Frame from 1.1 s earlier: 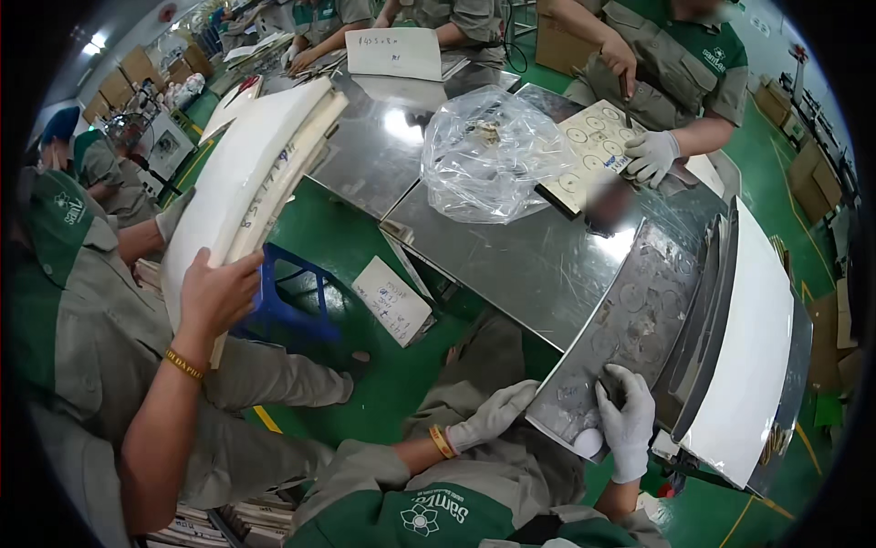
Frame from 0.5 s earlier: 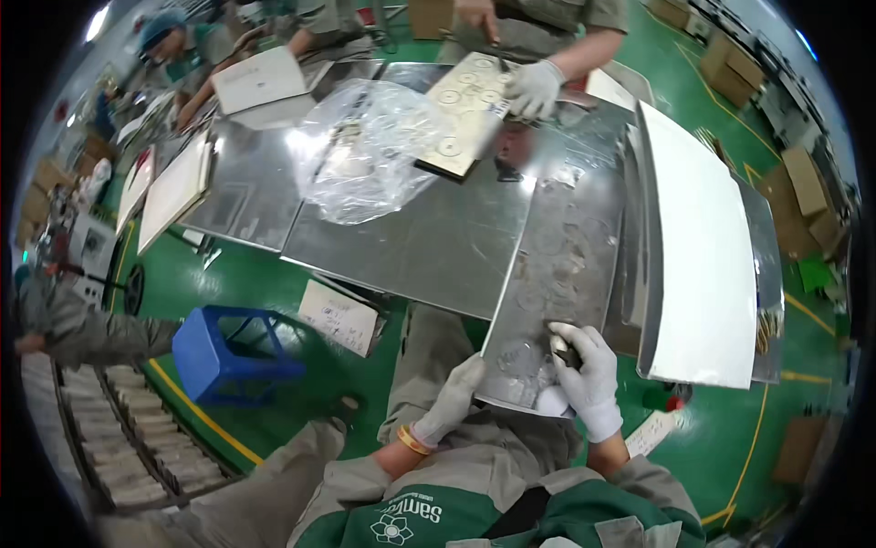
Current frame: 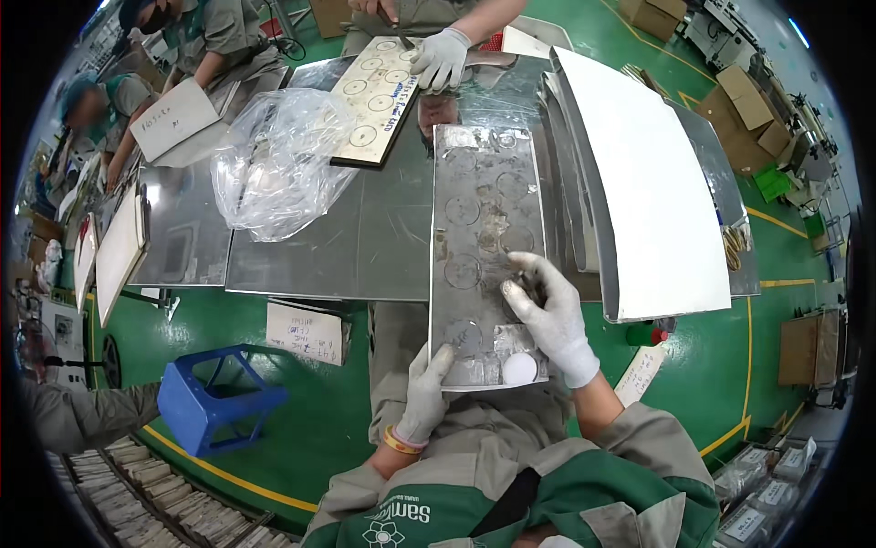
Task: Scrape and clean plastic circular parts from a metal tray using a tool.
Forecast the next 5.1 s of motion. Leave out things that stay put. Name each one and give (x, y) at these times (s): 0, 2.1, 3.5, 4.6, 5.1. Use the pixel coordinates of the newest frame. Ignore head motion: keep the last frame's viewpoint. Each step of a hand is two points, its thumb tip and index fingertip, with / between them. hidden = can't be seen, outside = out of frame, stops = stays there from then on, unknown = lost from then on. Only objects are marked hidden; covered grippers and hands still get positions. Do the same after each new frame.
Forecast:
metal scraper: (526, 285) (438, 165) (457, 172) (447, 162) (463, 191)
left hand: (447, 349)/(460, 331) (465, 344)/(474, 335) (470, 340)/(477, 332) (470, 335)/(474, 325) (453, 335)/(454, 319)
right hand: (505, 288)/(514, 263) (421, 127)/(425, 139) (446, 129)/(448, 144) (428, 126)/(432, 137) (456, 168)/(444, 173)

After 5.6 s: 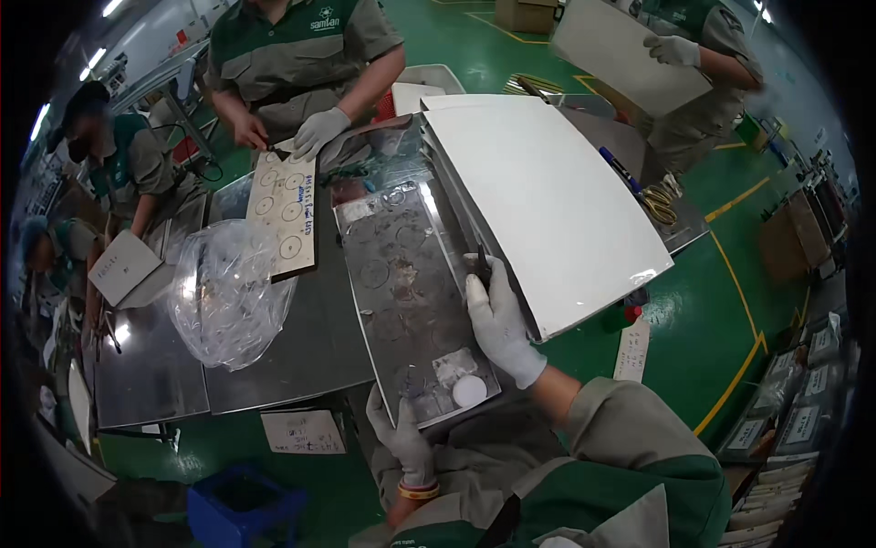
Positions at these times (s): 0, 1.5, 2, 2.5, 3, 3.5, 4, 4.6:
long metal tray with circular outlines: (412, 299) (432, 298) (433, 296) (432, 302) (429, 299) stops
metal scraper: (482, 274) (364, 246) (361, 242) (354, 248) (349, 265) (343, 268) (342, 274) (374, 266)
left hand: (401, 400)/(378, 385) (418, 389)/(420, 376) (415, 386)/(416, 379) (412, 386)/(416, 378) stops
right hand: (470, 278)/(469, 259) (346, 213)/(350, 230) (340, 205)/(346, 222) (330, 216)/(339, 233) (326, 236)/(334, 252) (319, 243)/(331, 258) (318, 252)/(329, 265) (359, 226)/(366, 244)

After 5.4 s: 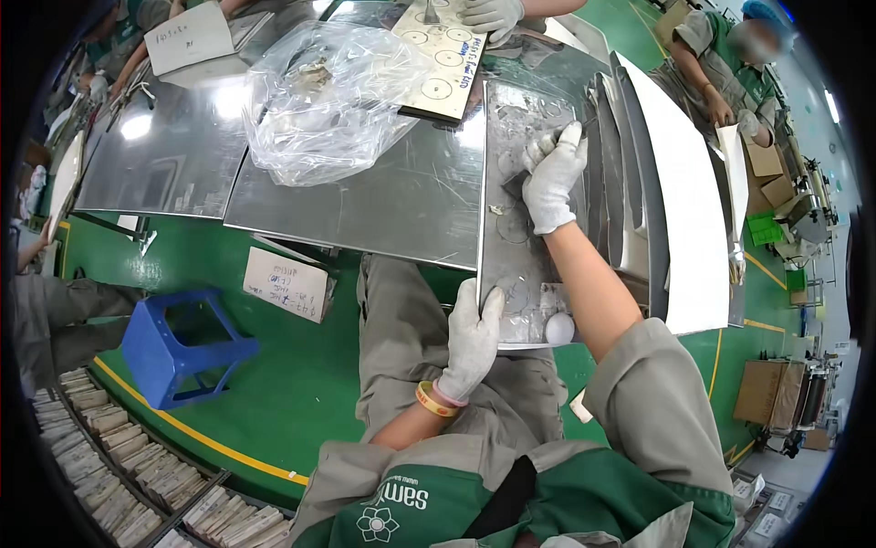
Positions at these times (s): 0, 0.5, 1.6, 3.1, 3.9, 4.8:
long metal tray with circular outlines: (534, 216) (533, 216) (531, 215) (519, 209) (528, 215) (544, 202)
metal scraper: (539, 162) (532, 155) (499, 167) (512, 161) (503, 154) (410, 352)
left hand: (497, 292)/(492, 290) (498, 292)/(491, 291) (491, 287)/(489, 285) (297, 74)/(301, 64) (460, 310)/(443, 285) (436, 343)/(444, 306)
right hand: (574, 120)/(556, 135) (557, 109)/(541, 127) (496, 120)/(496, 140) (533, 123)/(525, 133) (532, 117)/(518, 122) (424, 387)/(407, 319)

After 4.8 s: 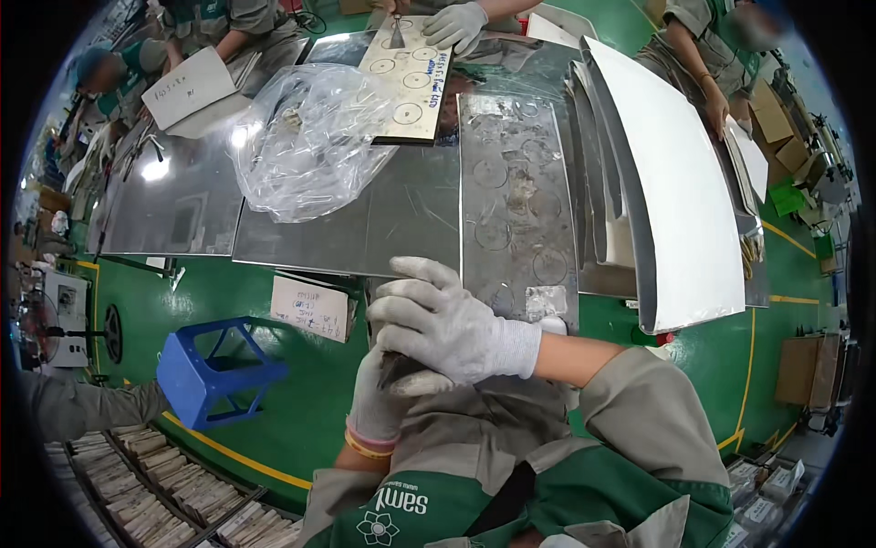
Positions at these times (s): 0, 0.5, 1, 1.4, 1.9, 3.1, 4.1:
long metal tray with circular outlines: (515, 208) (509, 221) (497, 229) stops
metal scraper: (390, 364) (396, 280) (415, 279) (415, 239) (406, 255) (417, 226) (425, 233)
left hand: (421, 356)/(424, 320) (388, 294)/(393, 264) (399, 312)/(422, 265) (388, 276)/(425, 228) (388, 280)/(418, 242) (386, 251)/(427, 213) (413, 256)/(429, 225)
right hand: (400, 397)/(379, 335) (519, 172)/(525, 139) (508, 184)/(524, 161) (508, 183)/(522, 158) (508, 183)/(523, 158) (509, 180)/(523, 156) (502, 191)/(502, 176)

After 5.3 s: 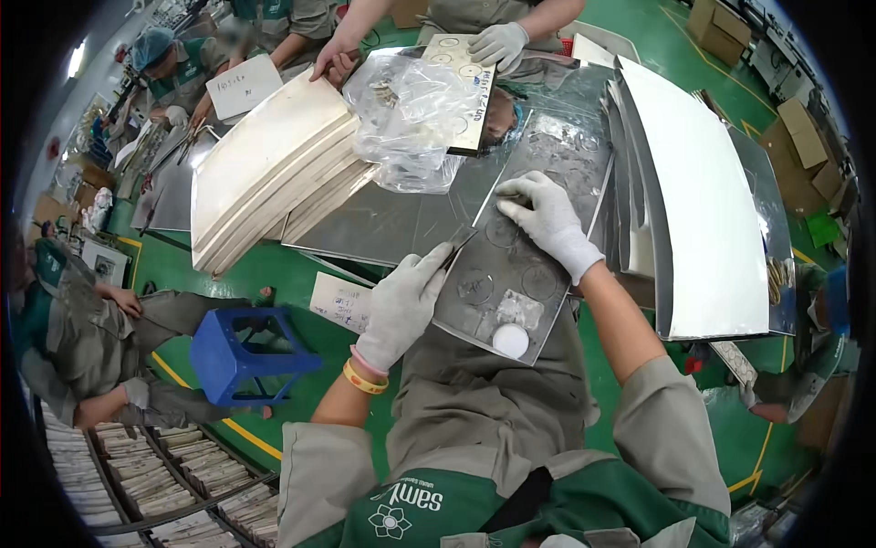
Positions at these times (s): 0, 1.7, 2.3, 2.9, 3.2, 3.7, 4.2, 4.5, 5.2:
metal scraper: (446, 256) (447, 309) (435, 295) (445, 299) (444, 293) (442, 308) (447, 295) (446, 299) (446, 304)
left hand: (443, 273)/(447, 245) (430, 348)/(444, 304) (430, 326)/(437, 293) (434, 332)/(443, 296) (432, 321)/(442, 289) (430, 338)/(438, 304) (426, 321)/(441, 290) (431, 327)/(440, 295) (425, 347)/(441, 301)
right hand: (504, 204)/(503, 194) (486, 187)/(502, 186) (487, 185)/(501, 185) (485, 189)/(501, 189) (485, 188)/(498, 184) (488, 190)/(498, 187) (485, 192)/(500, 190) (495, 182)/(502, 177) (486, 193)/(493, 187)

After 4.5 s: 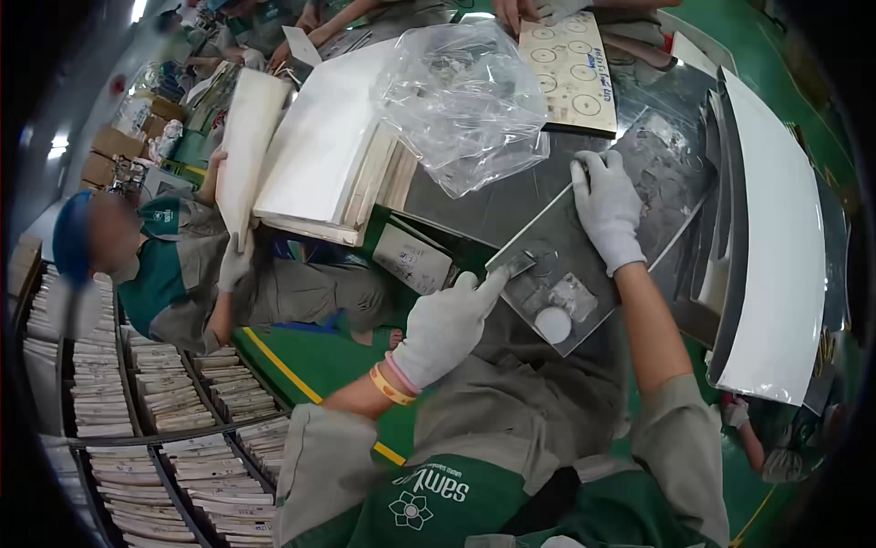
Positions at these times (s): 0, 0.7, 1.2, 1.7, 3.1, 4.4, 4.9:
metal scraper: (505, 274) (504, 280) (504, 267) (504, 273) hidden (508, 243) (508, 245)
left hand: (484, 299)/(500, 269) (473, 319)/(499, 276) (474, 287)/(501, 260) (486, 294)/(500, 271) (513, 290)/(515, 266) (512, 266)/(498, 235) (511, 267)/(501, 239)
right hand: (576, 165)/(583, 161) (565, 174)/(573, 169) (569, 165)/(579, 160) (567, 166)/(575, 164) (574, 171)/(572, 160) (577, 239)/(575, 208) (576, 261)/(578, 254)

